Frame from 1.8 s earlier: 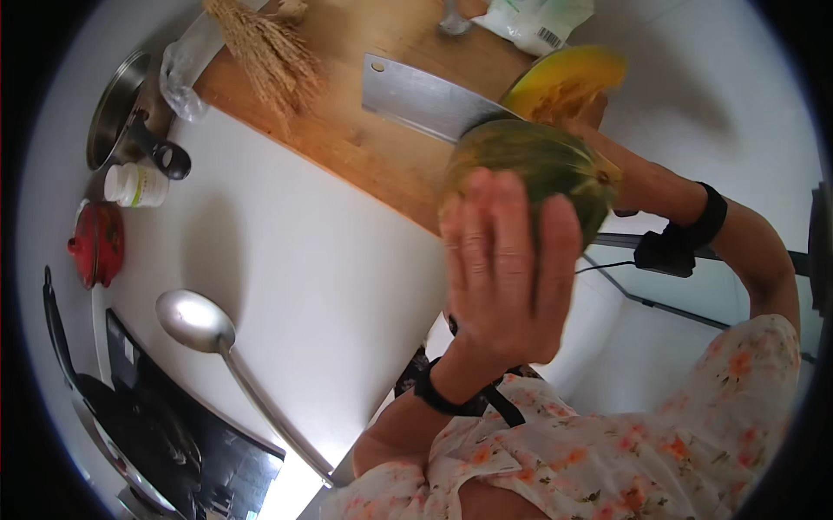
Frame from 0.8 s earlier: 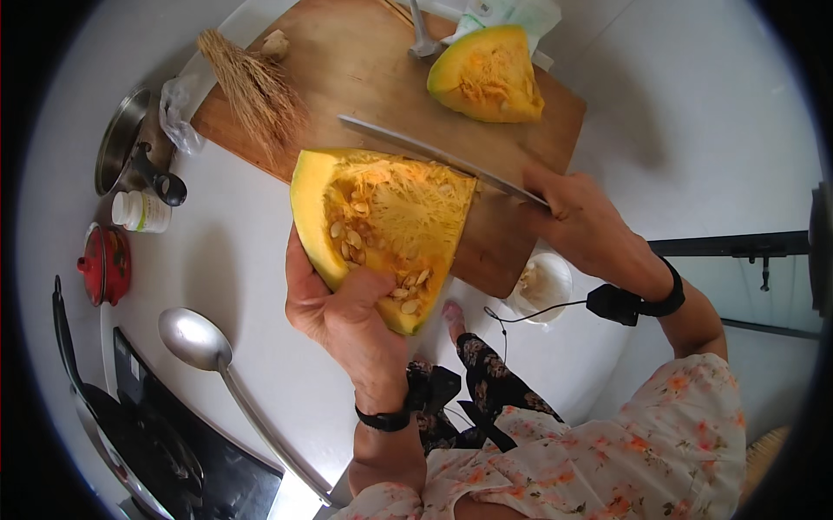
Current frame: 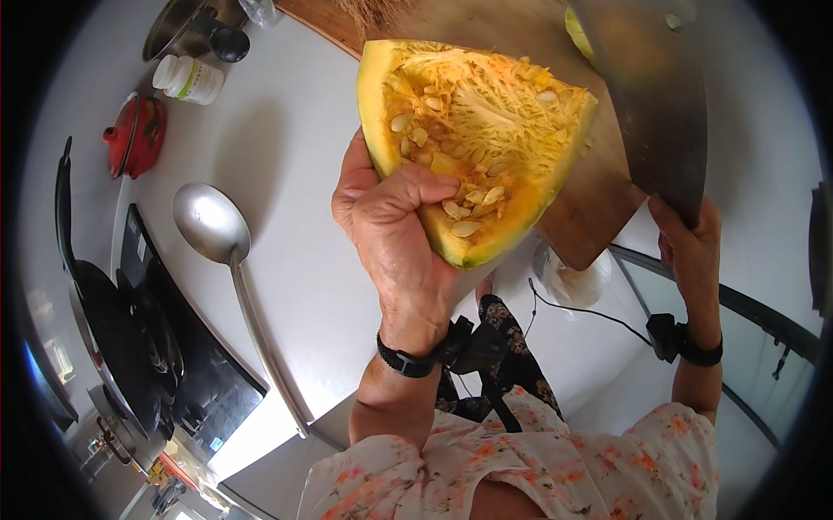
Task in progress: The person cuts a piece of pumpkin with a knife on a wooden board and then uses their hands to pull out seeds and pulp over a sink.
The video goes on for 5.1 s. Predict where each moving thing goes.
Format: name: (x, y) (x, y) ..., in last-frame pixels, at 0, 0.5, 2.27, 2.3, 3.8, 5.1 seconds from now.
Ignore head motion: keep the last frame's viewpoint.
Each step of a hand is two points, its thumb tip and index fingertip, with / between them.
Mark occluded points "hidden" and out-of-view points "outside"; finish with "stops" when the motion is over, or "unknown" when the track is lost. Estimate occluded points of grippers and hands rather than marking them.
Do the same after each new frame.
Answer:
large seedy pumpkin wedge: (471, 136) (432, 141) (335, 168) (334, 167) (341, 164) (338, 173)
cleaver with wooden handle: (657, 110) (693, 121) (559, 57) (559, 59) (493, 17) (463, 0)
left hand: (442, 173)/(415, 103) (390, 180)/(375, 121) (297, 208)/(281, 188) (297, 207)/(283, 186) (307, 214)/(276, 189) (557, 171)/(571, 135)
right hand: (655, 201)/(650, 197) (653, 202)/(653, 220) (624, 183)/(636, 155) (621, 178)/(633, 149) (548, 62)/(559, 56) (632, 215)/(606, 206)

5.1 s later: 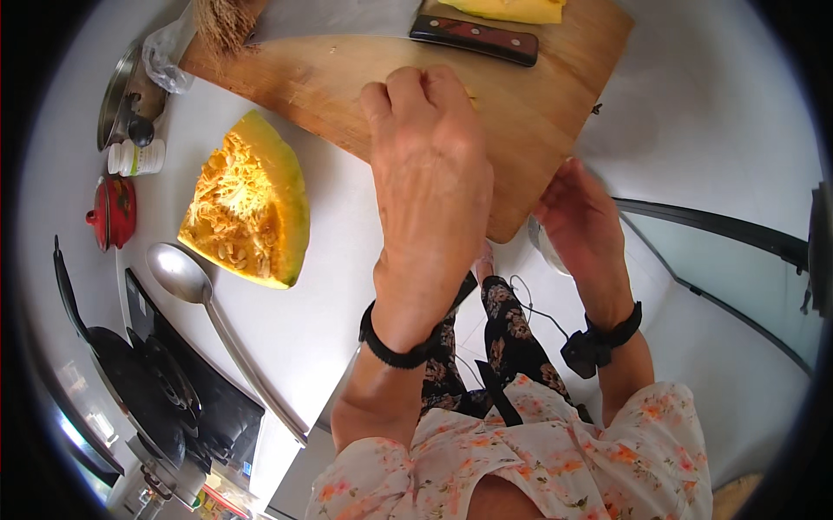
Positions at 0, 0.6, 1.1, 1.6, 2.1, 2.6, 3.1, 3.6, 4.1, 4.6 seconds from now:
smaller stringy pumpkin wedge: (510, 8) (510, 8) (510, 8) (510, 8) outside outside (572, 10) (524, 75) (492, 121) (493, 172)
small handful of pumpkin seeds: (471, 99) (543, 155) (579, 188) (585, 216) (571, 232) (579, 222) (609, 200) (611, 177) (600, 203) (592, 240)
left hand: (447, 141)/(447, 97) (580, 201)/(579, 170) (532, 164)/(537, 115) outside outside outside outside (360, 121)/(379, 108) (397, 187)/(390, 158) (402, 235)/(388, 197)
right hand: (584, 164)/(550, 161) (593, 142)/(574, 150) (591, 146)/(578, 159) (592, 180)/(583, 196) (571, 199)/(561, 217) (580, 189)/(568, 209) (637, 156)/(601, 159) (655, 128)/(592, 119) (621, 197)/(566, 170) (608, 200)/(552, 192)

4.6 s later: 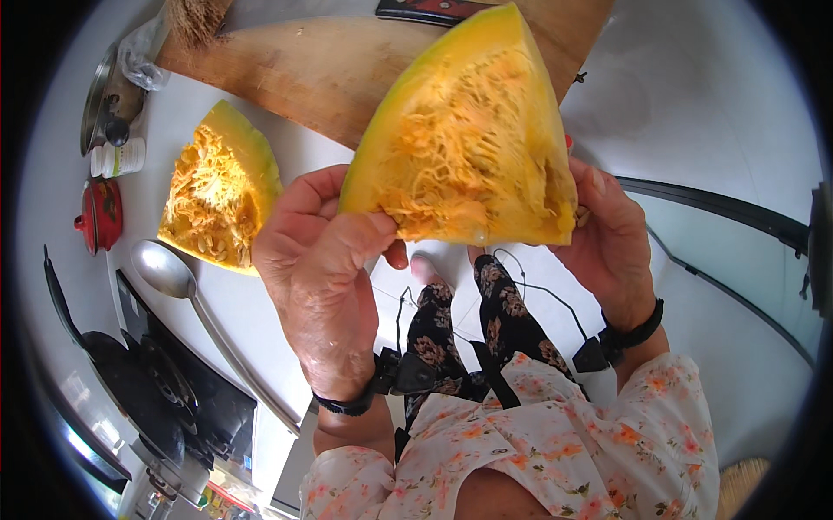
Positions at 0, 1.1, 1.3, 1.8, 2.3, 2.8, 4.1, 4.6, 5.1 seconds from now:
smaller stringy pumpkin wedge: (469, 143) (465, 273) (471, 273) (465, 287) (469, 270) (476, 268) (466, 278) (465, 288) (460, 275)
small handful of pumpkin seeds: (581, 214) hidden hidden hidden (531, 152) (534, 140) (468, 112) (445, 99) hidden
blue thermos jug: hidden hidden hidden hidden hidden hidden (172, 193) (172, 193) (321, 6)
left hand: (372, 213)/(360, 175) (420, 341)/(400, 305) (433, 336)/(412, 302) (467, 336)/(445, 316) (497, 311)/(476, 303) (507, 301)/(486, 299) (508, 315)/(488, 321) (511, 321)/(488, 324) (494, 314)/(472, 318)
right hand: (596, 171)/(536, 164) (513, 216)/(474, 215) (496, 200)/(458, 204) (485, 163)/(470, 188) (497, 129)/(509, 167) (501, 120)/(517, 153) (437, 108)/(450, 128) (420, 98)/(413, 120) (396, 94)/(372, 112)

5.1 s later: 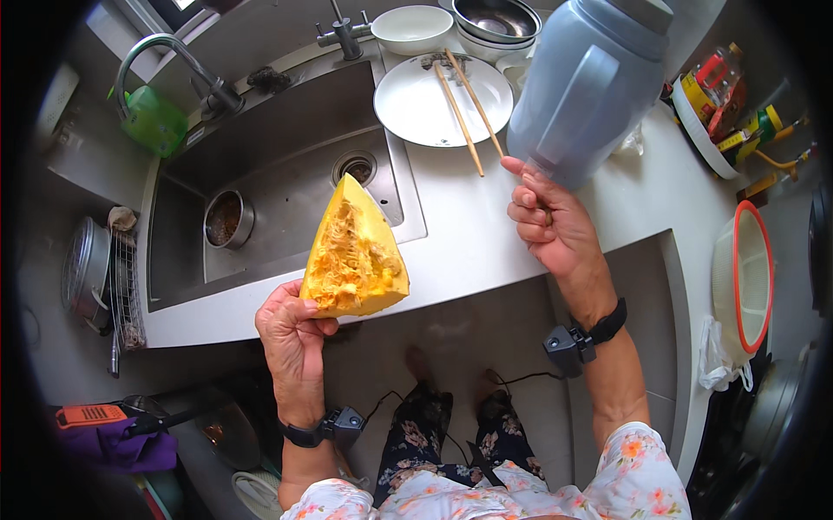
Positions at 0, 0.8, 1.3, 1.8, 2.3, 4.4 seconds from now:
blue thermos jug: (586, 91) (611, 98) (618, 99) (624, 86) (596, 103) (596, 103)
stainless steel bowl: (495, 17) (495, 17) (495, 17) (495, 17) (495, 17) (565, 183)
right hand: (530, 176)/(509, 166) (558, 175)/(535, 166) (595, 165)/(573, 160) (615, 147)/(596, 141) (536, 45)/(525, 67) (609, 201)/(618, 223)

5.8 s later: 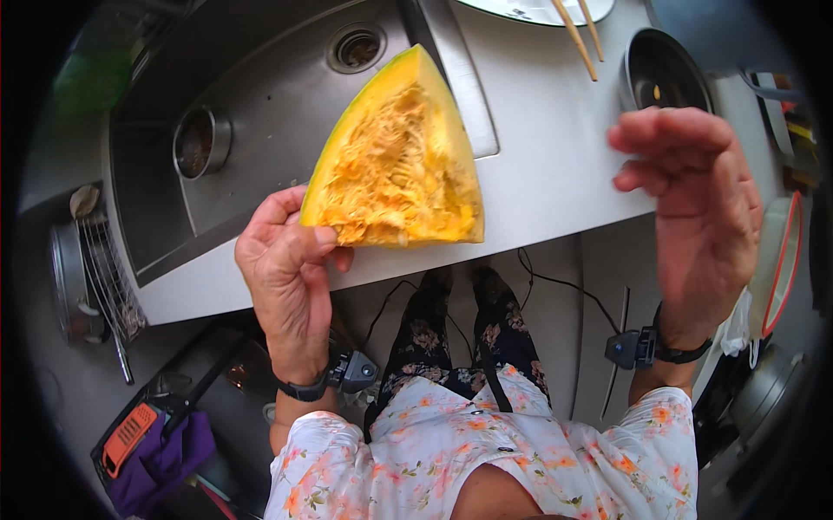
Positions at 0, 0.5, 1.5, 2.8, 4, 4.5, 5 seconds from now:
smaller stringy pumpkin wedge: (397, 162) (310, 132) (299, 48) (331, 36) (343, 29) stops
left hand: (326, 229)/(319, 191) (258, 184)/(253, 166) (240, 41)/(251, 40) (293, 40)/(289, 46) (296, 40)/(297, 35) (292, 46)/(294, 41) (264, 39)/(274, 44)
right hand: (732, 157)/(659, 104) (359, 81)/(338, 91) (320, 32)/(325, 15) (336, 38)/(351, 13) (355, 26)/(365, 16) stops

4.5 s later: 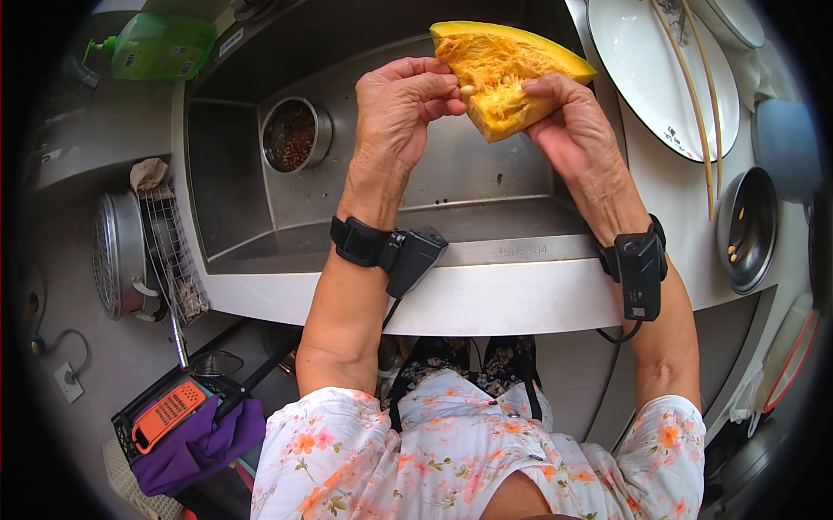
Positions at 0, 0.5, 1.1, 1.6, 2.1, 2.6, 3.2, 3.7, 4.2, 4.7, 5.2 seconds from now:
left hand: (449, 73)/(449, 66) (414, 54)/(423, 61) (456, 69)/(445, 76) (440, 77)/(440, 68) (432, 71)/(439, 67) (448, 76)/(444, 73) (436, 77)/(440, 71) (435, 79)/(441, 79) (426, 79)/(442, 72) (427, 74)/(436, 69) (430, 79)/(435, 66)

